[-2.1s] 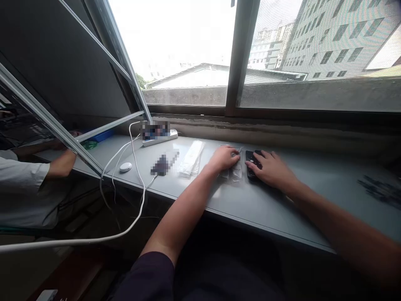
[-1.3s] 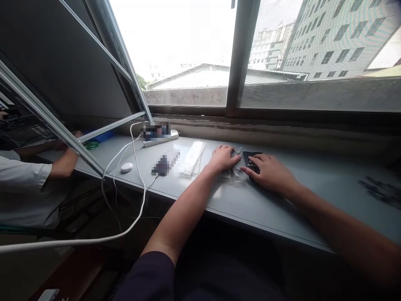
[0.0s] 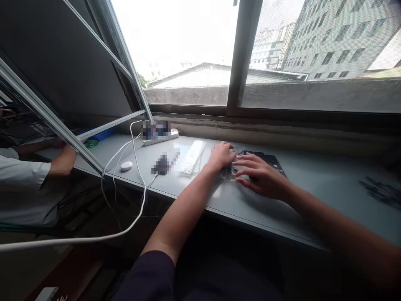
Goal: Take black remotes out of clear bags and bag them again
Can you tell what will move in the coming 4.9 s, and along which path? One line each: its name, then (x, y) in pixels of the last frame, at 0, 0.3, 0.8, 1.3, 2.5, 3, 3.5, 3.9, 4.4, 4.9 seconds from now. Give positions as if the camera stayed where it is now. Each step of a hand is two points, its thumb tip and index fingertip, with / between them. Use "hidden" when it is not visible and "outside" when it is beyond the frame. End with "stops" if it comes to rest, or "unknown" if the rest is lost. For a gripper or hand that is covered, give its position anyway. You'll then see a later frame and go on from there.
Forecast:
black remote control: (233, 166) (233, 165) (235, 163) (246, 156) (249, 155) (255, 164) (253, 166) (257, 167) (263, 180) (262, 178)
clear plastic bag: (232, 170) (232, 169) (234, 166) (244, 155) (247, 152) (254, 163) (253, 165) (254, 160) (252, 158) (249, 151)
left hand: (235, 152)/(233, 150) (235, 152)/(233, 149) (235, 146)/(234, 148) (235, 142)/(233, 152) (242, 138)/(229, 129) (247, 140)/(242, 146) (234, 132)/(231, 138) (243, 137)/(238, 149) (248, 140)/(244, 148) (245, 139)/(241, 149)
right hand: (238, 181)/(235, 181) (239, 183)/(233, 185) (243, 170)/(235, 165) (252, 156)/(244, 155) (260, 148)/(258, 146) (249, 158)/(246, 162) (246, 163)/(245, 166) (248, 160)/(248, 162) stops

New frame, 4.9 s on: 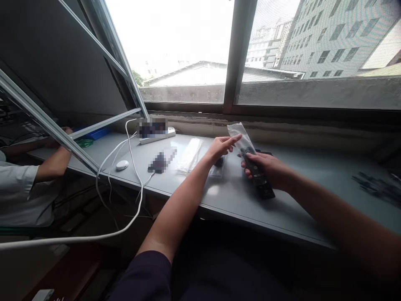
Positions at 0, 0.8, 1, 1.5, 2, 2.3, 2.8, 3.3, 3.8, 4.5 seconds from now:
black remote control: (259, 175) (259, 169) (273, 157) (264, 170) (264, 177) (263, 181) (262, 180) (262, 179) (264, 165) (264, 166)
clear plastic bag: (245, 148) (219, 136) (214, 134) (232, 139) (227, 151) (226, 152) (225, 154) (225, 153) (228, 141) (230, 153)
right hand: (245, 156)/(243, 157) (249, 151)/(242, 156) (266, 137)/(254, 142) (253, 155)/(238, 161) (249, 171)/(236, 174) (248, 177)/(234, 177) (248, 177)/(236, 179) (248, 175)/(236, 179) (251, 153)/(242, 158) (254, 149)/(244, 156)

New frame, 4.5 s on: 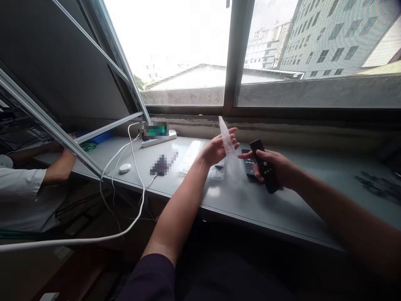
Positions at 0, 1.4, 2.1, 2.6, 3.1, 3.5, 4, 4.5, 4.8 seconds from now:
black remote control: (265, 166) (268, 162) (268, 161) (268, 160) (259, 164) (257, 154) (260, 149) (261, 147) (256, 152)
clear plastic bag: (231, 155) (244, 153) (230, 142) (192, 155) stops
left hand: (233, 135)/(233, 127) (246, 147)/(245, 151) (234, 140)/(231, 136) (190, 155)/(188, 144) (257, 147)/(254, 145) (247, 137)/(245, 135) (235, 143)/(236, 147) (232, 146)/(233, 147) (235, 148)/(233, 148)
right hand: (254, 151)/(245, 158) (261, 144)/(255, 159) (263, 141)/(252, 155) (266, 139)/(257, 153) (260, 144)/(250, 154) (260, 147)/(249, 152) (259, 147)/(253, 150) (263, 145)/(252, 144) (259, 149)/(252, 148)

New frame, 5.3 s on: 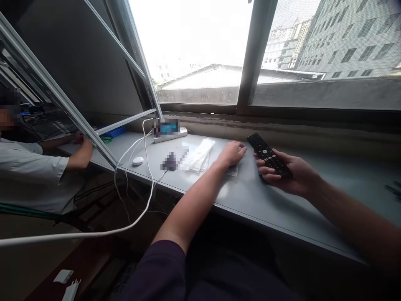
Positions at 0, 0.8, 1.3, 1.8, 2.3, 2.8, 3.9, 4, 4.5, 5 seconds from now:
left hand: (246, 148)/(245, 149) (244, 146)/(244, 149) (244, 147)/(244, 150) (240, 145)/(239, 144) (239, 146)/(235, 139) stops
right hand: (269, 151)/(259, 151) (270, 149)/(262, 149) (261, 158)/(259, 150) (257, 161)/(256, 154) (257, 156)/(255, 153) (272, 147)/(260, 148) (271, 148)/(259, 151) (269, 151)/(259, 151) (262, 156)/(263, 149) (258, 160)/(260, 154)

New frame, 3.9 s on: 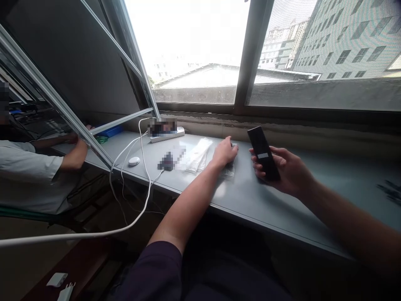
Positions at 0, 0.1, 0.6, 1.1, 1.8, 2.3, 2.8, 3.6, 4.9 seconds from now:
black remote control: (264, 155) (262, 155) (265, 149) (262, 155) (251, 161) (250, 168) (244, 170) stops
clear plastic bag: (229, 171) (229, 171) (229, 171) (229, 171) (229, 171) (229, 171) (229, 171) (229, 171) (259, 165)
left hand: (237, 146)/(231, 137) (237, 146)/(231, 137) (237, 146)/(231, 137) (238, 151)/(232, 138) (236, 151)/(233, 142) (235, 149)/(235, 143) (236, 149)/(234, 143) (233, 150)/(232, 143) (247, 132)/(248, 132)
right hand: (267, 148)/(255, 151) (265, 151)/(256, 151) (258, 156)/(259, 149) (254, 160)/(256, 154) (249, 163)/(245, 154) (248, 168)/(245, 161) (241, 177)/(240, 169) (241, 178)/(239, 163) (252, 157)/(252, 162)

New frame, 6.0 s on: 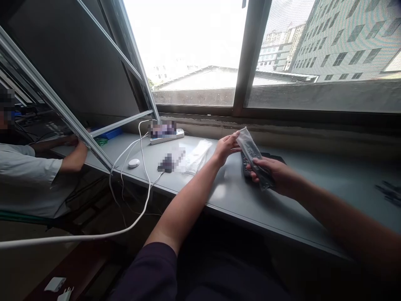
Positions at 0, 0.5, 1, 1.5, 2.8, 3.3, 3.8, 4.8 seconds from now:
black remote control: (258, 165) (262, 170) (264, 173) (266, 176) (267, 172) (265, 175) (263, 178) (266, 172)
clear plastic bag: (254, 158) (253, 155) (252, 150) (242, 144) (236, 141) (232, 143) (228, 149) (238, 139)
left hand: (242, 132)/(242, 138) (247, 136)/(246, 141) (253, 142)/(249, 149) (241, 133)/(238, 140) (246, 140)/(252, 141) (226, 132)/(232, 131) (211, 131)/(220, 129) (237, 142)/(237, 139)
right hand: (252, 161)/(251, 162) (252, 160)/(251, 163) (253, 159)/(252, 161) (252, 161)/(252, 164) (258, 154)/(245, 155) (252, 159)/(242, 163) (248, 164)/(241, 170) (254, 157)/(247, 157)

